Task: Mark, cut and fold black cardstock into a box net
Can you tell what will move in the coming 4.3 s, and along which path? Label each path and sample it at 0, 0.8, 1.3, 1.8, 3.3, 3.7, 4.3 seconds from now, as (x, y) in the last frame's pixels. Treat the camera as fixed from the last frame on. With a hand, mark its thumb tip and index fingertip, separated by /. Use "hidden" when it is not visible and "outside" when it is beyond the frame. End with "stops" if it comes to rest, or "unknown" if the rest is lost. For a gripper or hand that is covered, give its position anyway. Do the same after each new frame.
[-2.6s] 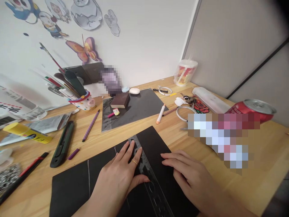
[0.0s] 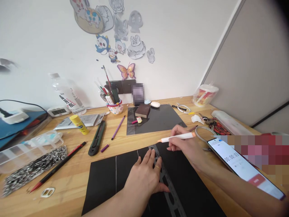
clear stencil ruler: (166, 179) (166, 179) (166, 179) (166, 179) (166, 179) (166, 179) (146, 132)
white pen with orange ends: (177, 137) (172, 146) (171, 147) (171, 148) outside outside (224, 199)
left hand: (168, 192)/(159, 157) (166, 191)/(159, 157) (165, 190)/(158, 158) (164, 189)/(158, 158) (163, 185)/(159, 159) (164, 185)/(158, 159) (141, 130)/(139, 120)
right hand: (172, 136)/(175, 137) (165, 144)/(165, 147) (165, 147)/(165, 149) (166, 148)/(165, 150) outside unknown

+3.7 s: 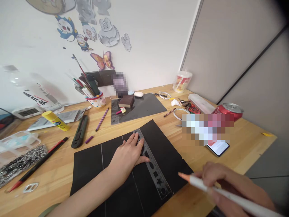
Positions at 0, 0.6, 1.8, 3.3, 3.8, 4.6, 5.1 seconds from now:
black cardstock sheet with white lines: (130, 169) (130, 169) (137, 170) (140, 166) (146, 171) (156, 166) (151, 164)
clear stencil ruler: (151, 162) (130, 120) (109, 119) stops
white pen with orange ends: (190, 175) (187, 156) (138, 129) stops
left hand: (147, 158)/(142, 140) (124, 118)/(122, 110) (105, 160)/(104, 158) (103, 134)/(104, 135) (105, 143)/(112, 144) (108, 135)/(116, 132) (108, 154)/(115, 137)

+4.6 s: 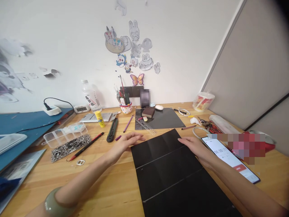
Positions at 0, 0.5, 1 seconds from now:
black cardstock sheet with white lines: (172, 178) (166, 175) (162, 170)
left hand: (140, 136)/(143, 136) (135, 152)/(140, 140) (129, 144)/(131, 136)
right hand: (177, 139)/(176, 145) (171, 135)/(170, 144) (178, 137)/(179, 140)

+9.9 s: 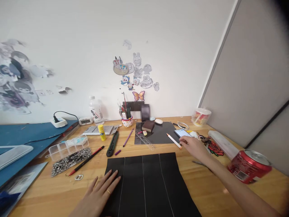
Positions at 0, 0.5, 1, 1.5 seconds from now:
black cardstock sheet with white lines: (144, 184) (144, 184) (158, 187) (161, 179)
clear stencil ruler: (145, 140) (144, 138) (150, 126) (172, 145)
left hand: outside/(120, 178) outside/(124, 180) outside/(127, 181) (143, 204)/(134, 170)
right hand: (180, 142)/(179, 140) (149, 142)/(149, 139) (157, 133)/(157, 130) (184, 153)/(180, 152)

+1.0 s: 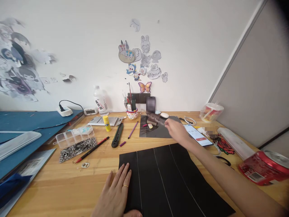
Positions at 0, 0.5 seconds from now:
black cardstock sheet with white lines: (162, 179) (165, 172)
clear stencil ruler: (157, 119) (180, 140)
left hand: (137, 211)/(133, 172) (149, 196)/(140, 162)
right hand: (164, 127)/(165, 123) (193, 149)/(187, 147)

